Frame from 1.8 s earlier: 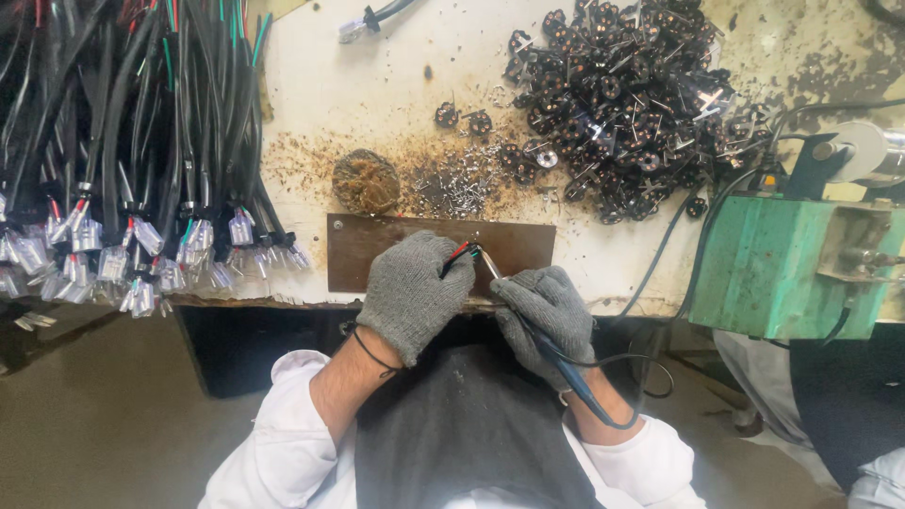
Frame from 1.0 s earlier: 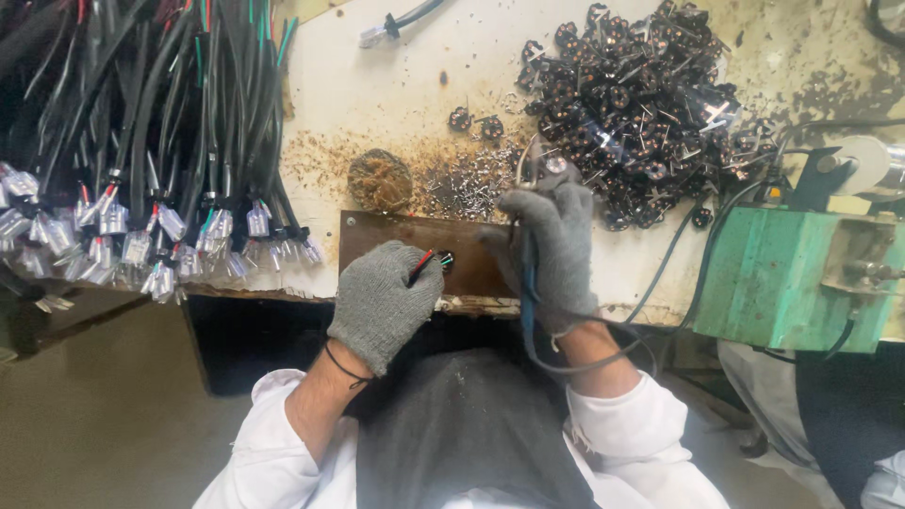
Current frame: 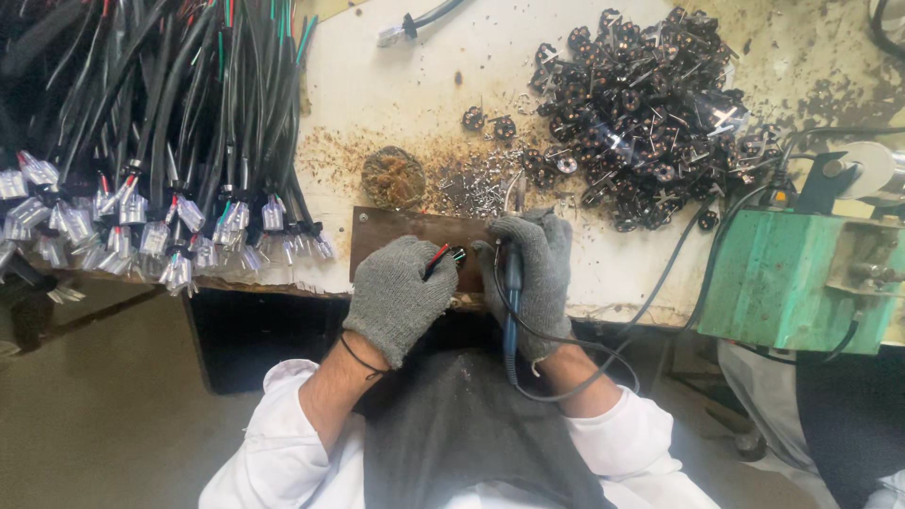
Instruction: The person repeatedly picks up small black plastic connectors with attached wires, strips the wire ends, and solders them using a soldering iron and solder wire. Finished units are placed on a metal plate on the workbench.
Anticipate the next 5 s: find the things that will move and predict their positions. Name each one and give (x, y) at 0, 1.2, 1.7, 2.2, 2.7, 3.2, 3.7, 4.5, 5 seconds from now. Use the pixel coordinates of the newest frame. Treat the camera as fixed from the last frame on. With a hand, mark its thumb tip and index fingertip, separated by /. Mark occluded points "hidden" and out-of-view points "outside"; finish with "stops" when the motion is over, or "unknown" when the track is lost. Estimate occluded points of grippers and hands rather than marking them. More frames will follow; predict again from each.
blue soldering iron: (513, 276) (493, 271) (526, 293) (516, 301) (541, 278) (535, 277) (532, 299) (537, 304) (544, 277)
black cable with colored wires: (433, 263) (435, 261) (457, 276) (447, 273) (388, 223) (386, 212) (435, 256) (475, 298) (463, 260)
small round black connector: (458, 256) (466, 254) (488, 265) (444, 250) (403, 236) (405, 225) (475, 266) (493, 278) (472, 254)
left hand: (450, 262)/(435, 271) (443, 266)/(435, 252) (453, 283)/(449, 266) (444, 280)/(440, 270) (387, 228)/(383, 229) (387, 217)/(381, 221) (434, 257)/(438, 256) (479, 320)/(478, 300) (467, 266)/(462, 261)
right hand: (489, 242)/(502, 228) (466, 247)/(479, 212) (479, 277)/(489, 254) (464, 277)/(474, 262) (504, 242)/(520, 234) (499, 242)/(515, 233) (479, 281)/(517, 260) (493, 291)/(510, 265) (495, 266)/(511, 236)

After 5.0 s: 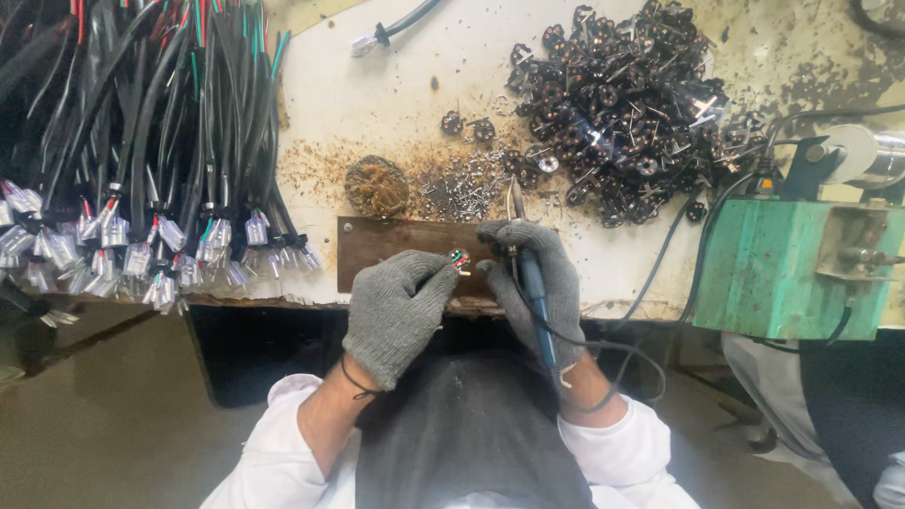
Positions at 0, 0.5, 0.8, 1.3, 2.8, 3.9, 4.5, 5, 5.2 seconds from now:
blue soldering iron: (532, 277) (501, 280) (501, 277) (505, 278) (517, 346) (530, 334) (529, 337) stops
right hand: (483, 268)/(496, 238) (471, 263)/(476, 236) (471, 266)/(476, 238) (476, 267)/(479, 232) (482, 314)/(474, 297) (491, 308)/(489, 283) (495, 311)/(494, 287) (489, 314)/(486, 294) (489, 313)/(486, 292)

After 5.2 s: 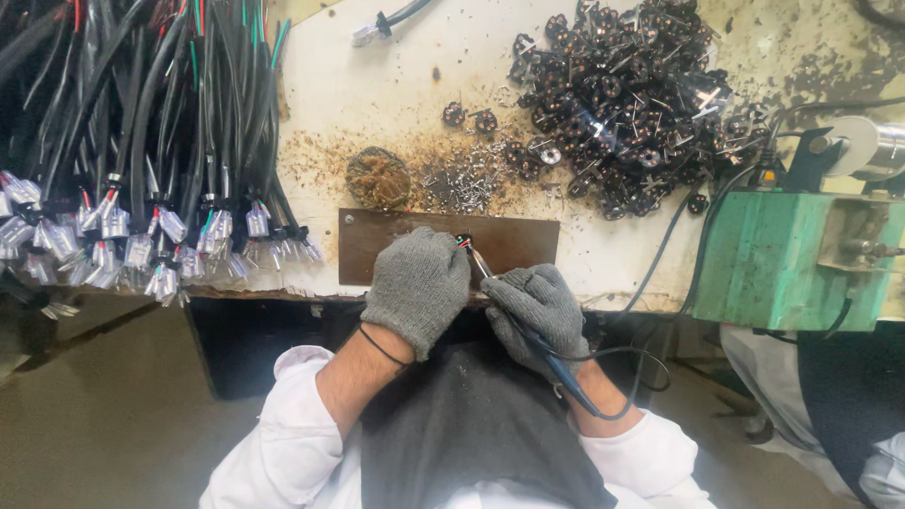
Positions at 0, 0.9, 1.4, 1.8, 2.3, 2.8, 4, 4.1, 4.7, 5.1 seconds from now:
blue soldering iron: (526, 332) (532, 329) (528, 330) (553, 307) (557, 189) (540, 151) (512, 247) (510, 251) (592, 239) (537, 270)
black cable with colored wires: (461, 246) (463, 247) (462, 246) (460, 244) (441, 250) stops
left hand: (461, 256)/(449, 263) (460, 261)/(450, 266) (461, 259)/(450, 264) (460, 256)/(449, 263) (445, 253)/(435, 262) stops
right hand: (490, 305)/(488, 284) (495, 304)/(491, 282) (494, 304)/(492, 280) (515, 284)/(526, 265) (541, 145)/(542, 127) (533, 92)/(520, 77) (505, 215)/(504, 192) (505, 226)/(498, 202) (584, 202)/(574, 182) (532, 248)/(523, 234)

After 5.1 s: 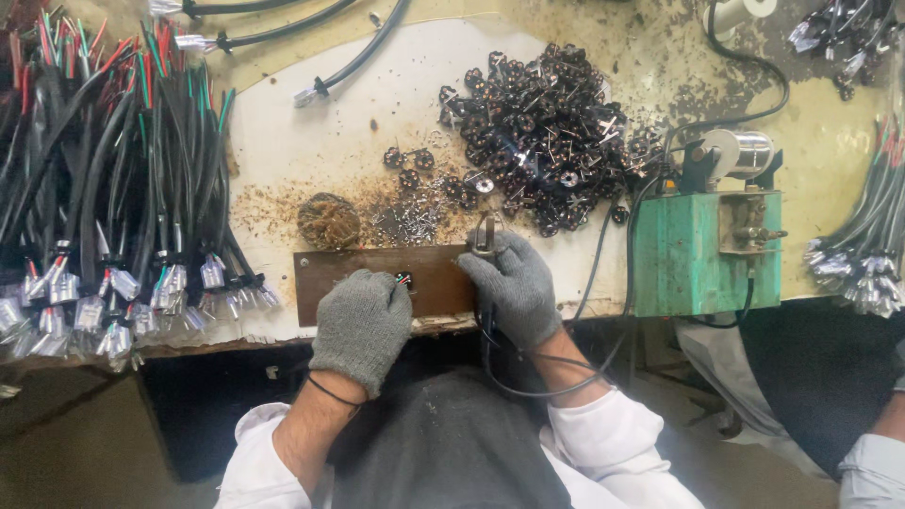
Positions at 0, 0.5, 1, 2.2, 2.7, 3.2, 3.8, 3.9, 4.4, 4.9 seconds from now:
blue soldering iron: (485, 290) (482, 274) (488, 287) (408, 289) (410, 285) (499, 315) (444, 329) (449, 327) (465, 322) (468, 316)
black cable with colored wires: (397, 284) (396, 284) (401, 282) (279, 384) (338, 317) (313, 234) (249, 24) stops
small round black connector: (404, 280) (403, 279) (405, 281) hidden (383, 287) hidden hidden hidden hidden hidden
small round black connector: hidden hidden hidden hidden hidden (469, 240) (423, 268) (410, 275) stops
left hand: (401, 288)/(393, 296) (401, 289)/(393, 298) (402, 289)/(395, 299) (380, 295)/(372, 304) (351, 316)/(348, 310) (388, 107)/(331, 10) (251, 227)/(237, 214) (213, 208)/(199, 195) (193, 193)/(165, 178) (136, 181)/(122, 159)
right hand: (479, 271)/(468, 258) (478, 246)/(462, 236) (481, 261)/(465, 247) (377, 285)/(405, 233) (391, 279)/(421, 227) (487, 271)/(493, 255) (424, 299)/(421, 288) (422, 296)/(422, 288) (440, 288)/(446, 280) (443, 276)/(449, 275)

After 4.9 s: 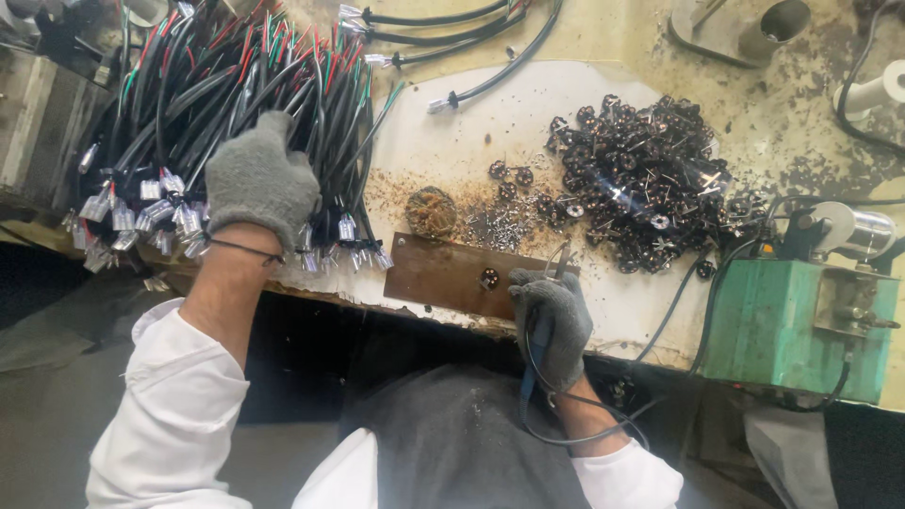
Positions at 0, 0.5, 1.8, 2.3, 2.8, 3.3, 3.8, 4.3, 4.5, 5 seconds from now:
blue soldering iron: (539, 329) (545, 330) (590, 328) (590, 364) (570, 379) (570, 355) (568, 354) (568, 359) (556, 371) (552, 341)
black cable with colored wires: (290, 113) (301, 104) (459, 316) (487, 358) (502, 332) (498, 341) (494, 338) (484, 356) (465, 331) (463, 320)
left hand: (298, 152)/(292, 133) (290, 133)/(284, 129) (446, 336)/(475, 322) (471, 383)/(489, 369) (499, 336)/(503, 329) (496, 350)/(489, 354) (490, 352)/(486, 346) (493, 388)/(480, 366) (481, 330)/(482, 330) (466, 324)/(465, 308)
right hand: (522, 287)/(530, 286) (525, 287)/(535, 287) (546, 301)/(569, 292) (535, 333)/(569, 329) (521, 349)/(551, 345) (516, 337)/(539, 325) (513, 335)/(533, 325) (502, 342)/(526, 329) (503, 341)/(534, 336) (503, 317)/(522, 301)

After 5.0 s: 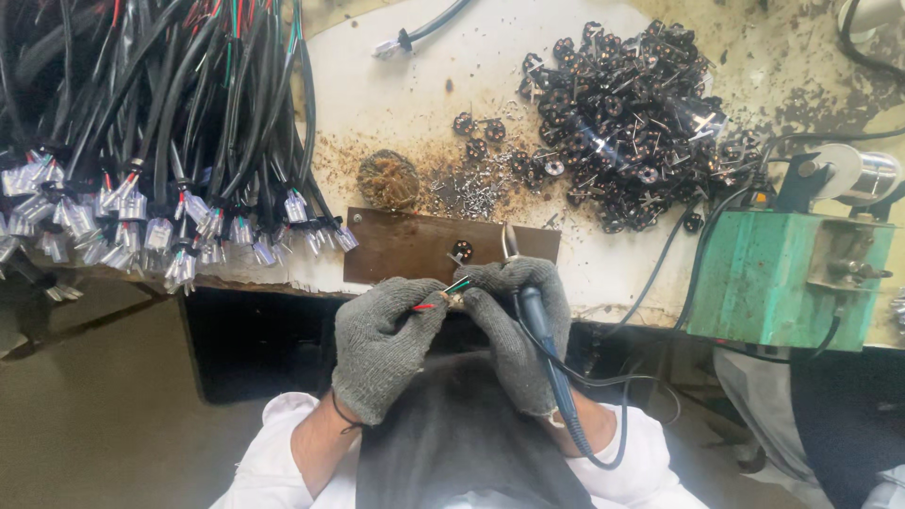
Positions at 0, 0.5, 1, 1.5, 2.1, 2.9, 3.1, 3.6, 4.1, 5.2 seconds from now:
blue soldering iron: (533, 315) (526, 304) (537, 293) (489, 298) (482, 297) (484, 295) (485, 294) (530, 345) (514, 348) (517, 351)
black cable with colored wires: (436, 300) (426, 296) (386, 268) (364, 230) (366, 235) (430, 275) (432, 274) stops
left hand: (439, 304)/(436, 286) (431, 298)/(430, 283) (405, 262)/(400, 252) (378, 221)/(375, 221) (387, 231)/(381, 227) (446, 276)/(442, 267) stops
right hand: (479, 293)/(499, 275) (468, 286)/(488, 269) (484, 267)/(508, 256) (472, 275)/(471, 261) (456, 273)/(466, 258) (459, 273)/(470, 247) (459, 274)/(469, 247) (489, 310)/(491, 284) (478, 316)/(470, 296) (479, 323)/(462, 300)

